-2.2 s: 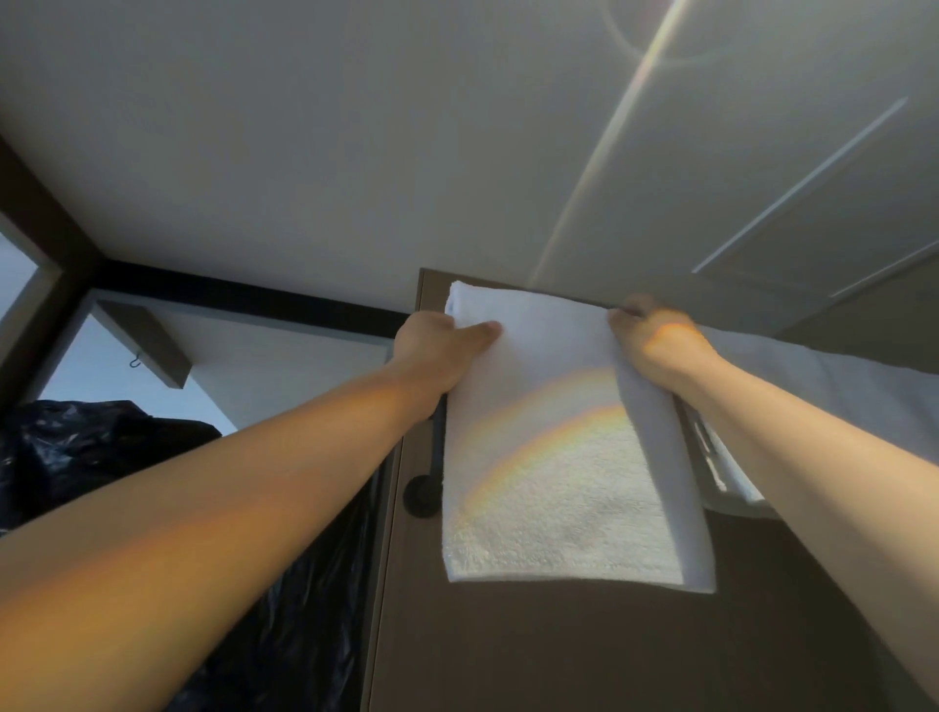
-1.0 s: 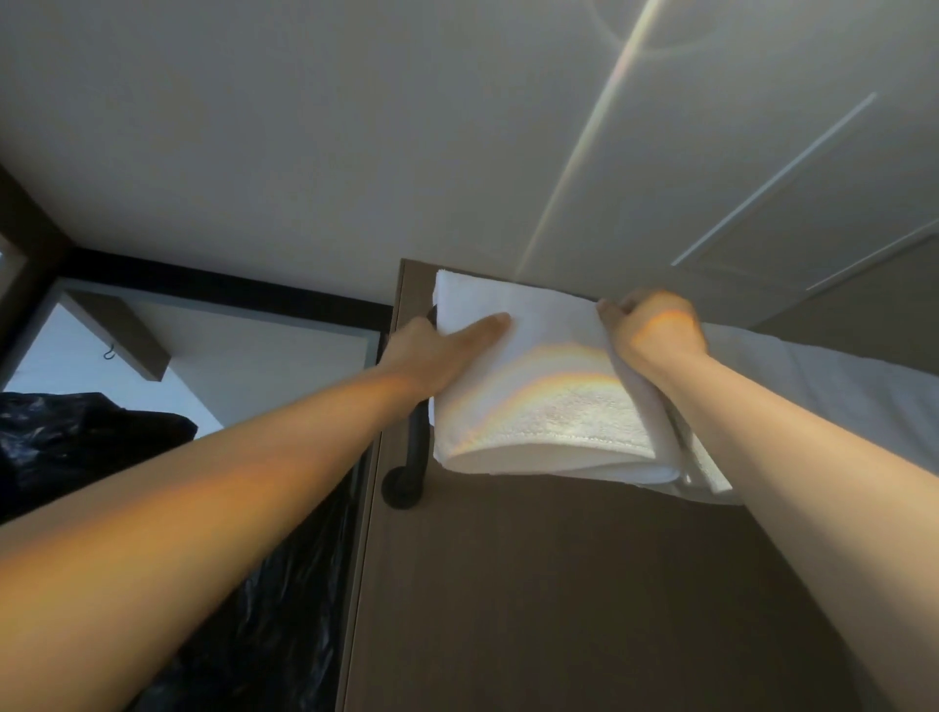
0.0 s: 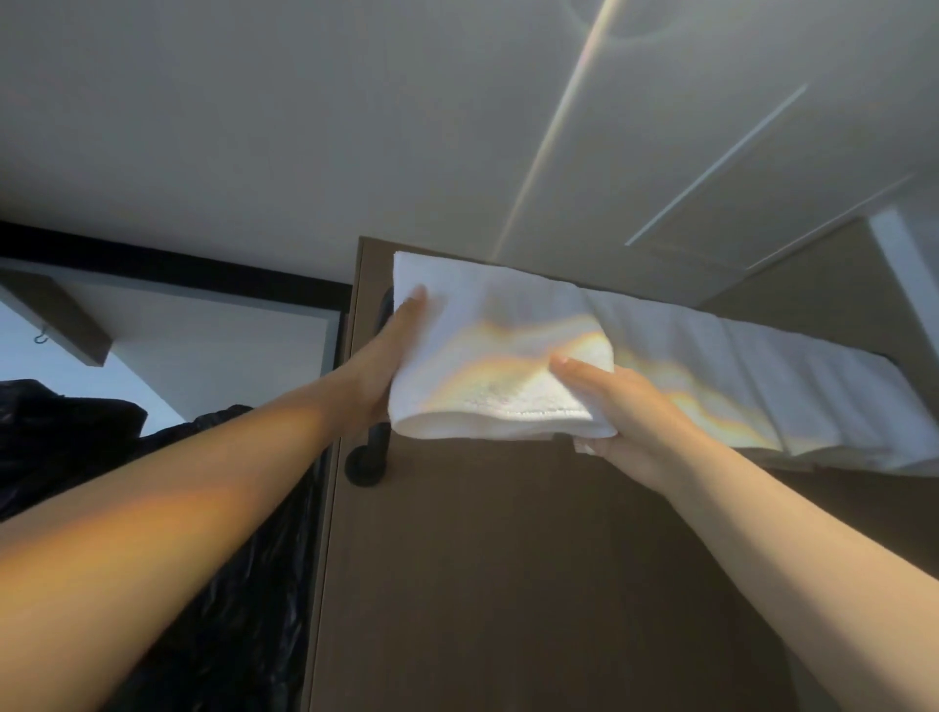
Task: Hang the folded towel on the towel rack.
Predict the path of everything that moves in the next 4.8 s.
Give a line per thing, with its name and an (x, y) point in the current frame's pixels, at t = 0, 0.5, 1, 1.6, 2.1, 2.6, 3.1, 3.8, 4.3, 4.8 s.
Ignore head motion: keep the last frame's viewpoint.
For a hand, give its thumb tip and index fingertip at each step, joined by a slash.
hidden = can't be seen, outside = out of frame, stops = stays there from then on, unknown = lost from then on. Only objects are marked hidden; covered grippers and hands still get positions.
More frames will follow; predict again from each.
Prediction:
folded white towel: (502, 348) (496, 354) (494, 357) (491, 355) (496, 355) (492, 356) (488, 354) (482, 356) stops
left hand: (422, 291)/(461, 334) (397, 390)/(401, 394) (425, 333)/(406, 346) (436, 374)/(430, 392) (442, 381)/(434, 415) (459, 369)/(423, 377) (449, 399)/(433, 381) (457, 377)/(433, 379) (448, 360)/(419, 355) (452, 395)/(420, 362)
right hand: (546, 358)/(533, 368) (551, 373)/(550, 380) (542, 373)/(549, 385) (537, 359)/(536, 363) (555, 369)/(556, 384) (545, 407)/(545, 414) (553, 418)/(584, 386) (486, 466)/(486, 411) (496, 310)/(506, 272) (478, 316)/(517, 286)

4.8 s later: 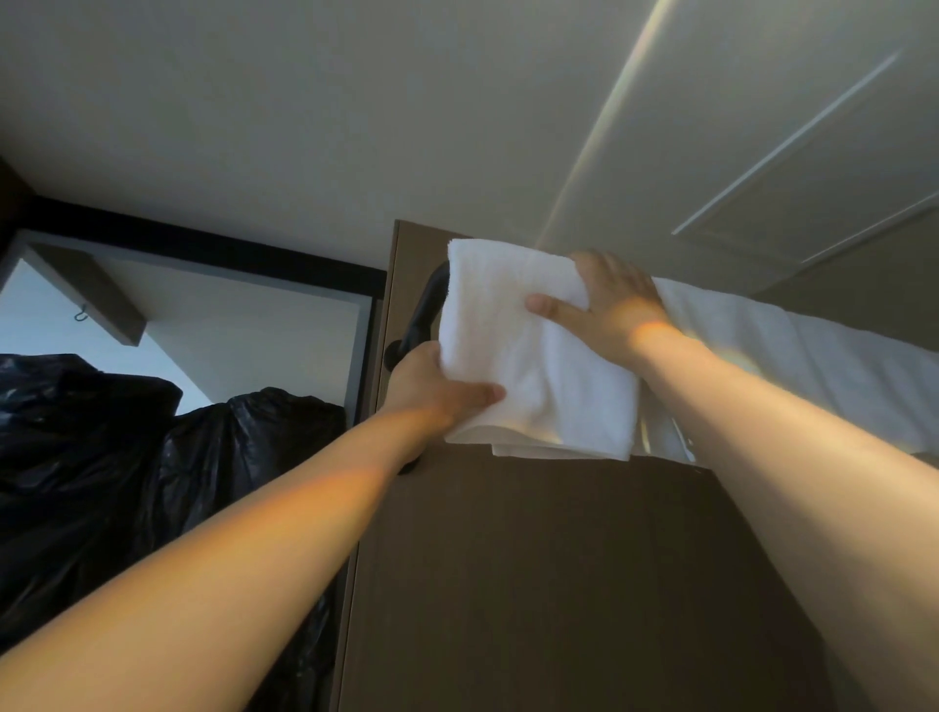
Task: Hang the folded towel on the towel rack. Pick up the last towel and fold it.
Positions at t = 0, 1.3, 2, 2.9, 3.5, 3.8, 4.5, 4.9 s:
folded white towel: (537, 349) (539, 450) hidden hidden hidden hidden hidden hidden
left hand: (499, 382)/(464, 348) outside unknown
right hand: (530, 300)/(568, 271) outside unknown

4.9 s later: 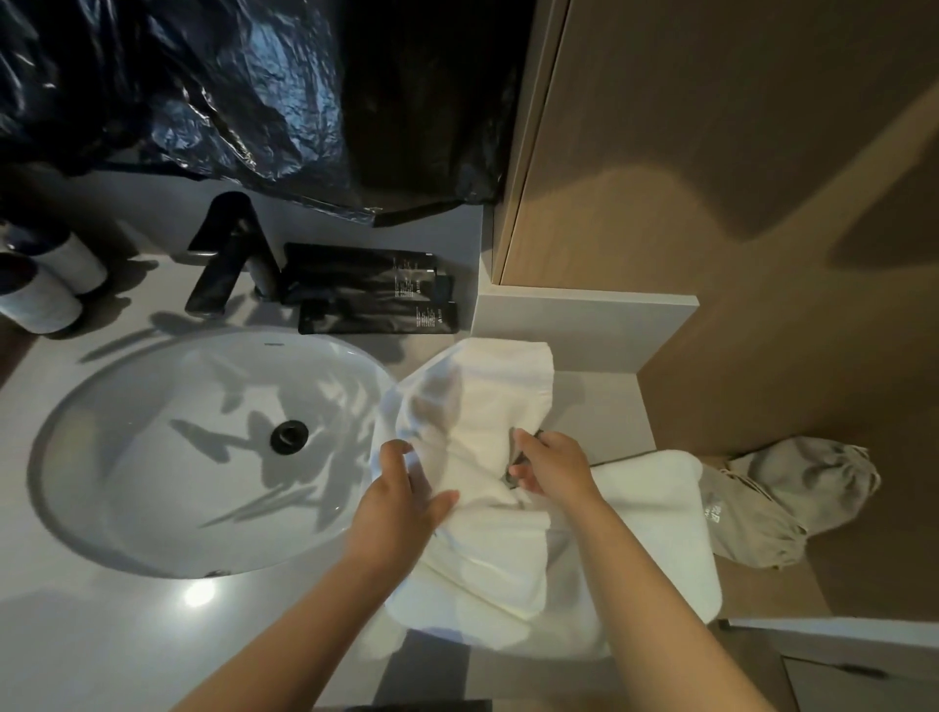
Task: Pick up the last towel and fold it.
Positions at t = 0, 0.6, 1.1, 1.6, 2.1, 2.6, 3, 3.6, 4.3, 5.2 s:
loose white towel: (506, 514) (513, 498) (500, 516) (500, 534) (517, 531) (512, 547) (513, 548) (507, 542) (534, 456) (539, 486)
left hand: (455, 485)/(410, 443) (440, 473)/(405, 435) (398, 418)/(373, 406) (461, 479)/(404, 426) (421, 506)/(389, 454) (390, 460)/(376, 447) (366, 437)/(365, 432) (362, 416)/(368, 413) (333, 338)/(342, 334) (416, 493)/(413, 474)
right hand: (516, 431)/(515, 450) (538, 376)/(542, 413) (484, 427)/(516, 454) (503, 494)/(493, 471) (490, 451)/(510, 409) (506, 468)/(510, 471) (508, 481)/(502, 490) (496, 432)/(497, 437) (610, 260)/(608, 275) (474, 468)/(477, 458)

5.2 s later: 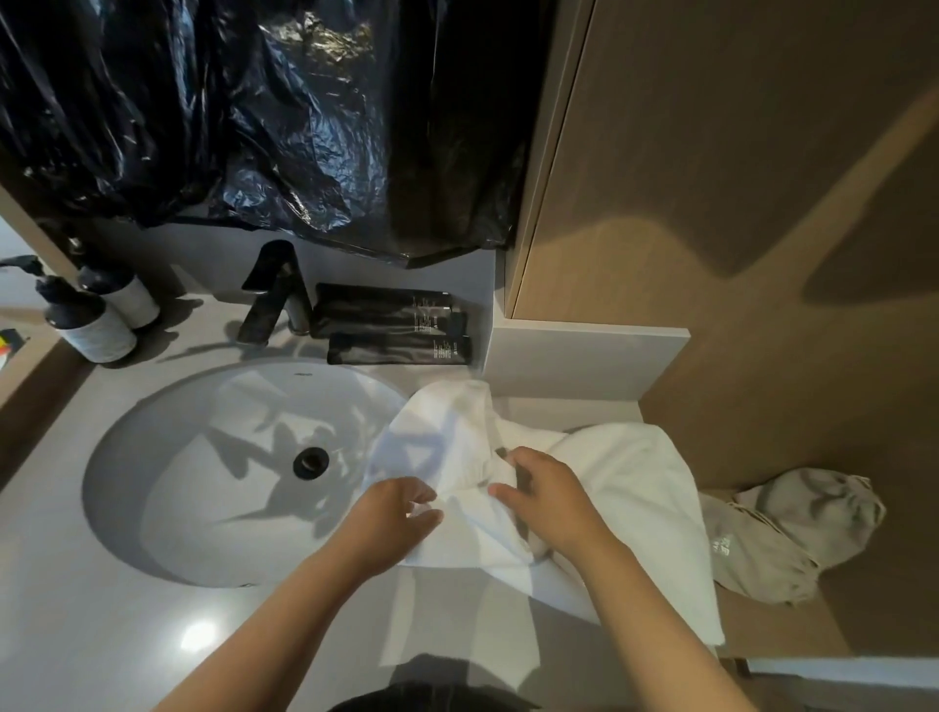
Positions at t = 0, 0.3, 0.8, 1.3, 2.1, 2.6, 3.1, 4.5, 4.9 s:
loose white towel: (550, 499) (516, 508) (514, 511) (546, 517) (659, 320) (520, 359) (581, 348) (517, 357) (598, 409)
left hand: (437, 505)/(434, 490) (413, 489)/(394, 453) (482, 421)/(486, 399) (439, 370)/(434, 396) (342, 5)/(347, 47) (331, 4)/(332, 42) (511, 118)/(497, 117) (457, 140)/(441, 150) (569, 237)/(554, 140)
right hand: (490, 483)/(493, 473) (526, 466)/(516, 463) (524, 450)/(506, 453) (573, 467)/(596, 494) (746, 115)/(748, 113) (699, 261)/(752, 312) (677, 96)/(658, 153) (719, 251)/(708, 294) (708, 179)/(699, 215)

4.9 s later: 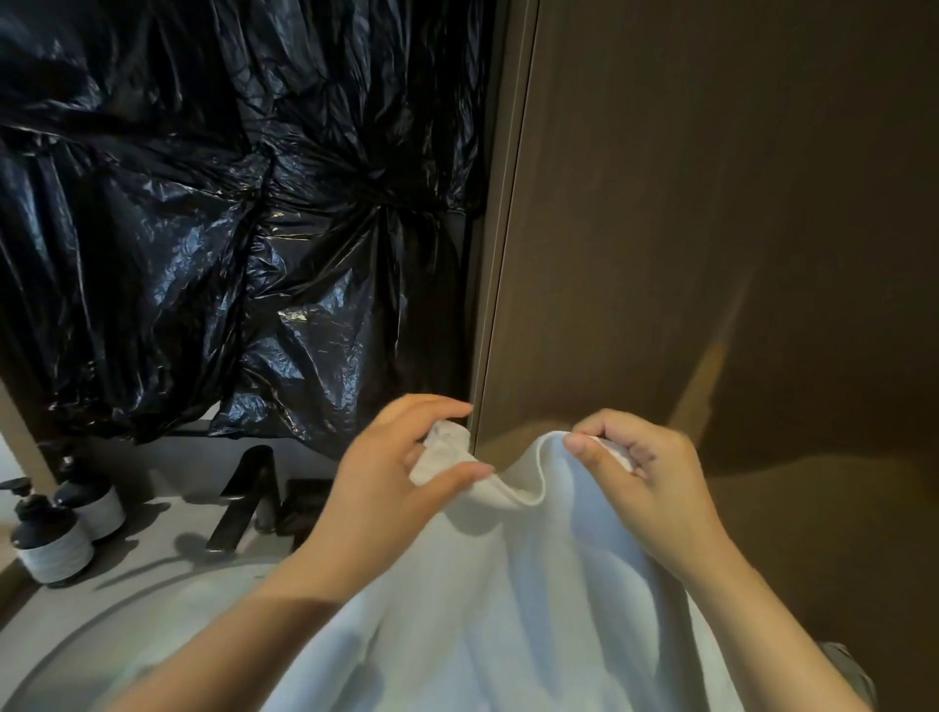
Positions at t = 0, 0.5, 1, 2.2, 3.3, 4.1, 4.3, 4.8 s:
loose white towel: (514, 602) (515, 613) (444, 587) (447, 594) (546, 673) outside outside outside
left hand: (486, 469)/(471, 408) (514, 487)/(512, 489) (431, 399)/(429, 404) (412, 406)/(411, 412) (473, 613)/(481, 609) (459, 634)/(477, 631) (473, 644)/(493, 643) (491, 640)/(514, 641)
right hand: (565, 430)/(564, 453) (554, 452)/(558, 482) (602, 546)/(608, 565) (586, 533)/(597, 574) (614, 595)/(591, 592) (520, 639)/(507, 653) (518, 640)/(509, 648) (522, 631)/(515, 639)

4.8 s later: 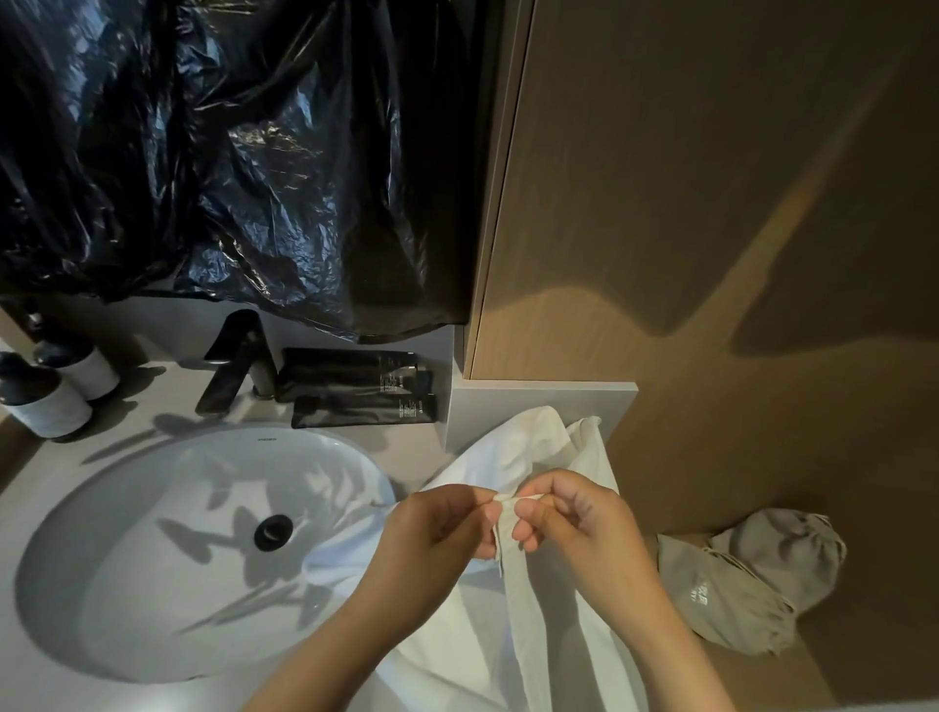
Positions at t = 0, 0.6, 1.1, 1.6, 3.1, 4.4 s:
loose white towel: (506, 587) (512, 596) (490, 572) (421, 502) (509, 274) (508, 394)
left hand: (490, 509)/(514, 511) (495, 522)/(510, 527) (444, 453)/(463, 460) (377, 322)/(398, 320) outside (509, 205)/(532, 191)
right hand: (522, 502)/(515, 510) (517, 503)/(510, 512) (550, 492)/(575, 501) (581, 491)/(593, 494) (865, 15)/(852, 59) (599, 246)/(594, 202)

